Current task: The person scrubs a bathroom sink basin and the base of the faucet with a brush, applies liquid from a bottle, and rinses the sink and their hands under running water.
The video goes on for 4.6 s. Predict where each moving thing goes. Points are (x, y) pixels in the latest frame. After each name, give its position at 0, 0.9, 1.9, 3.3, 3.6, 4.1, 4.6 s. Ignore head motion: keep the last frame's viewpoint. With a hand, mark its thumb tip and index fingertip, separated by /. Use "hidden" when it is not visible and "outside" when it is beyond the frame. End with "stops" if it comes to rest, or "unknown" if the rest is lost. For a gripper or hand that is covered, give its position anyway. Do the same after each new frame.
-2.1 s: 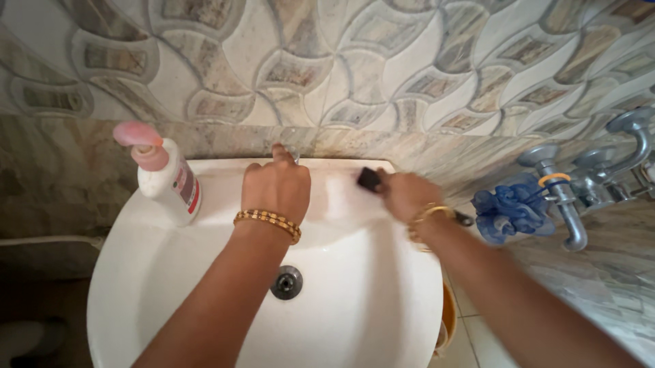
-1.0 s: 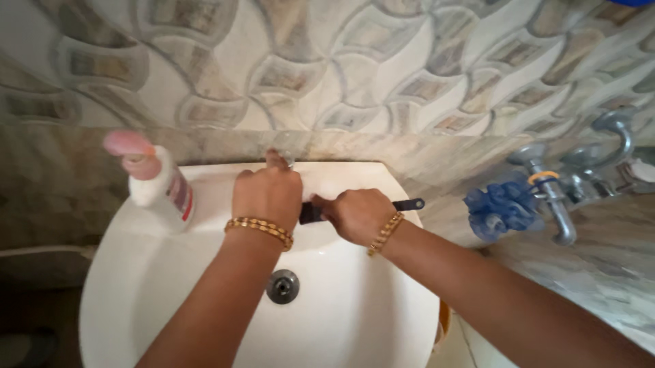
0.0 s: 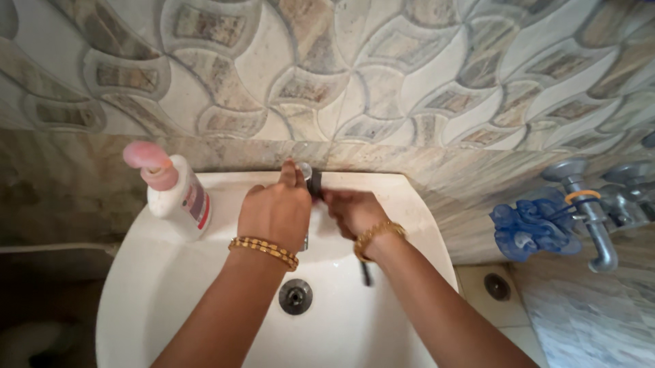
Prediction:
black scrub brush with pink bristles: (340, 220) (334, 243) (330, 251) (339, 215) stops
right hand: (330, 202)/(321, 197) (329, 212)/(319, 205) (323, 222)/(316, 211) (329, 194)/(323, 199) (327, 194)/(318, 195) (326, 193)/(325, 208) (326, 196)/(317, 203)

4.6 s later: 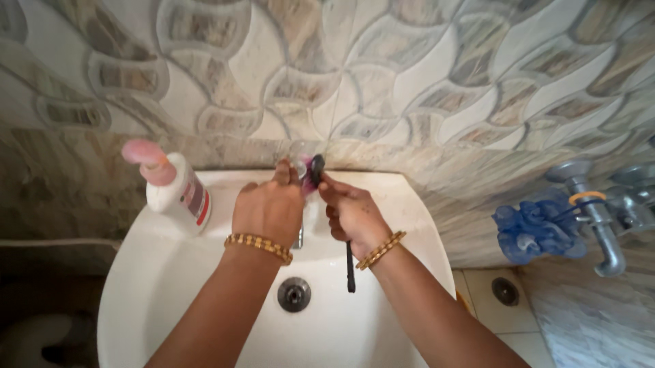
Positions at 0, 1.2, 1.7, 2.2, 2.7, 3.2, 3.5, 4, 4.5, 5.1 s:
black scrub brush with pink bristles: (336, 217) (340, 227) (339, 214) (375, 205) (416, 215) (393, 236) (427, 213) (427, 210) (422, 222) (411, 233)
right hand: (322, 194)/(314, 201) (324, 199)/(316, 200) (321, 199)/(317, 185) (357, 196)/(347, 184) (398, 197)/(391, 195) (377, 226)/(368, 196) (400, 211)/(389, 194) (388, 210)/(390, 195) (377, 211)/(380, 200) (375, 220)/(392, 226)

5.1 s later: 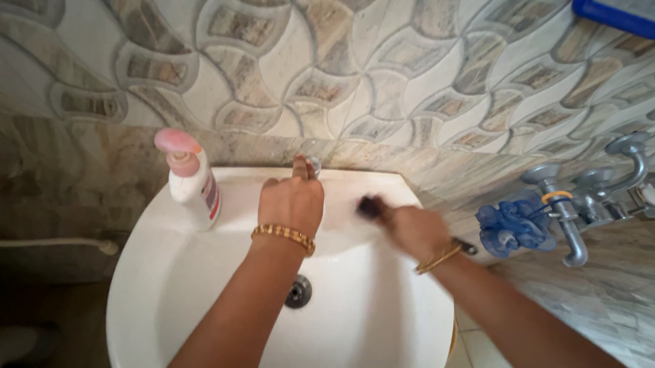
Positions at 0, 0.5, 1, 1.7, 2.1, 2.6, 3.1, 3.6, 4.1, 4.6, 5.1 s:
black scrub brush with pink bristles: (411, 226) (382, 223) (389, 209) (383, 216) (393, 211) (396, 210) (415, 239) (420, 242) (429, 245) (391, 205) (401, 202)
left hand: (306, 185)/(303, 162) (305, 192)/(303, 167) (302, 197)/(304, 168) (303, 195)/(306, 164) (303, 195)/(303, 166) (305, 193)/(304, 166) (305, 195)/(307, 163) (300, 188)/(303, 165) (304, 180)/(300, 184) stops
right hand: (379, 213)/(393, 220) (350, 212)/(364, 223) (354, 206)/(355, 185) (354, 209)/(351, 198) (361, 203)/(363, 183) (362, 201)/(361, 188) (392, 228)/(394, 218) (397, 232)/(397, 207) (413, 232)/(417, 219) (379, 195)/(375, 180) (381, 190)/(381, 192)

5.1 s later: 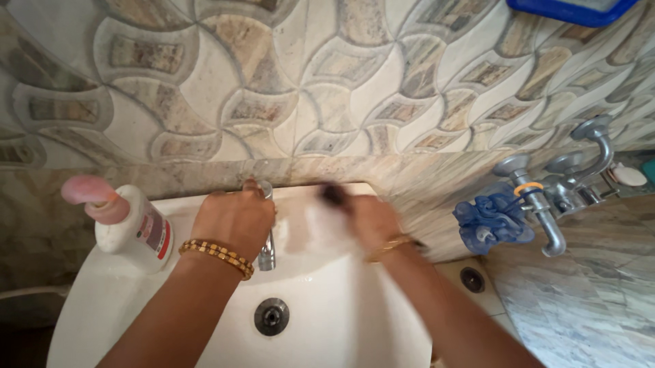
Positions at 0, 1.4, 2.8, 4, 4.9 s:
black scrub brush with pink bristles: (368, 218) (374, 245) (374, 245) (377, 238) (366, 239)
chrome faucet handle: (264, 189) (273, 194) (281, 192) (272, 182) hidden
left hand: (256, 213)/(252, 213) (286, 209)/(266, 195) (269, 292)/(282, 286) (289, 195)/(271, 187) (272, 210)/(274, 193)
right hand: (347, 207)/(350, 208) (379, 215)/(388, 202) (292, 289)/(282, 294) (383, 252)/(377, 227) (352, 230)/(362, 241)

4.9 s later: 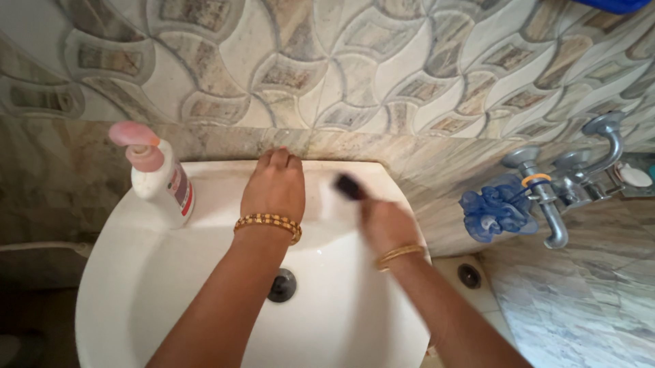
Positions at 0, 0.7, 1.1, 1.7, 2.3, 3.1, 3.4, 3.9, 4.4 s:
black scrub brush with pink bristles: (377, 213) (417, 192) (405, 201) (402, 210) (347, 203) (343, 197) (395, 195) (355, 218) (363, 231)
left hand: (290, 176)/(292, 160) (292, 178)/(289, 160) (289, 179)/(286, 171) (289, 178)/(286, 153) (284, 201)/(286, 158) (285, 188)/(286, 152) (283, 193)/(285, 153) (281, 196)/(286, 153) (285, 198)/(285, 153)
right hand: (363, 203)/(371, 216) (390, 198)/(388, 197) (384, 199)/(377, 194) (385, 198)/(386, 205) (337, 186)/(340, 199) (336, 181)/(338, 190) (376, 182)/(375, 179) (349, 203)/(353, 216) (351, 228)/(348, 216)

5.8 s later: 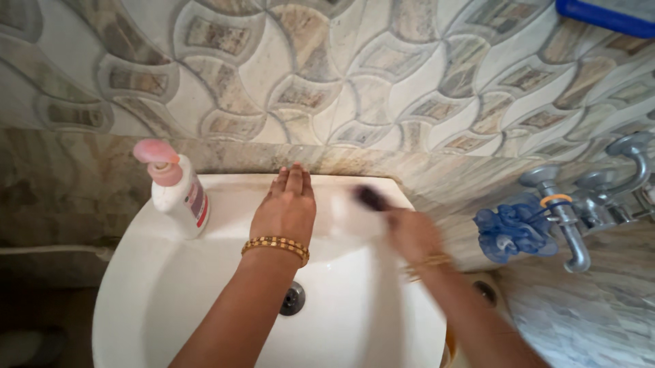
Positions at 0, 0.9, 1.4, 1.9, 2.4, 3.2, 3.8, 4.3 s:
black scrub brush with pink bristles: (402, 224) (402, 232) (461, 269) (436, 251) (400, 264) (389, 260) (312, 266) (252, 270)
left hand: (296, 216)/(300, 171) (295, 227)/(301, 169) (303, 200)/(304, 161) (298, 204)/(303, 171) (301, 203)/(303, 169) (279, 241)/(282, 192) (161, 362)/(139, 340) outside/(137, 360)
right hand: (386, 215)/(382, 215) (391, 221)/(392, 227) (440, 268)/(434, 265) (419, 257)/(407, 239) (380, 262)/(382, 253) (371, 263)/(371, 255) (292, 267)/(290, 251) (241, 266)/(256, 267)

